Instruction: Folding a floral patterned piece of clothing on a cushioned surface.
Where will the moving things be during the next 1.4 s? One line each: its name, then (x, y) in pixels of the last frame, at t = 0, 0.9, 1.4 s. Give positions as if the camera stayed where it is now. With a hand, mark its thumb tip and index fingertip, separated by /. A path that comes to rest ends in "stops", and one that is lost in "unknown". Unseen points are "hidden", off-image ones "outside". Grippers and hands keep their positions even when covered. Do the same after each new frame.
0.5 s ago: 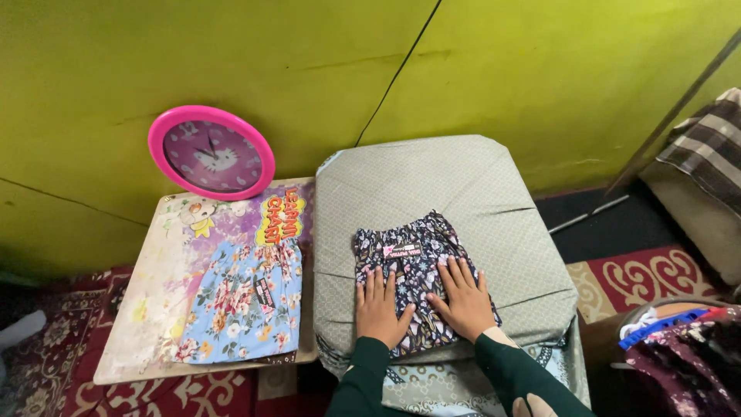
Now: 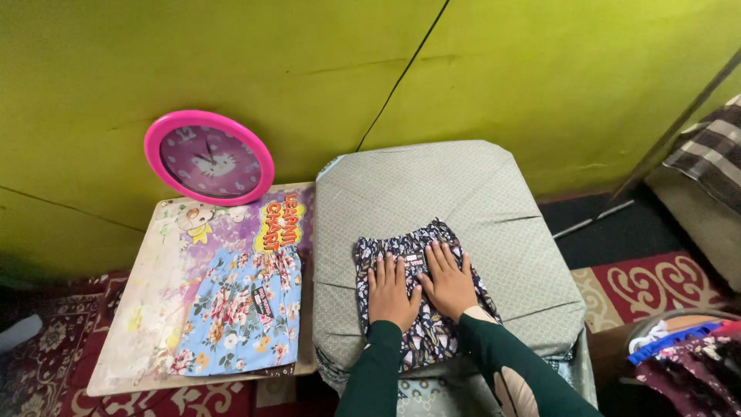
left hand: (419, 287)/(401, 259) (424, 312)/(406, 282) (409, 331)/(378, 298)
right hand: (418, 275)/(425, 248) (421, 305)/(427, 275) (444, 313)/(460, 280)

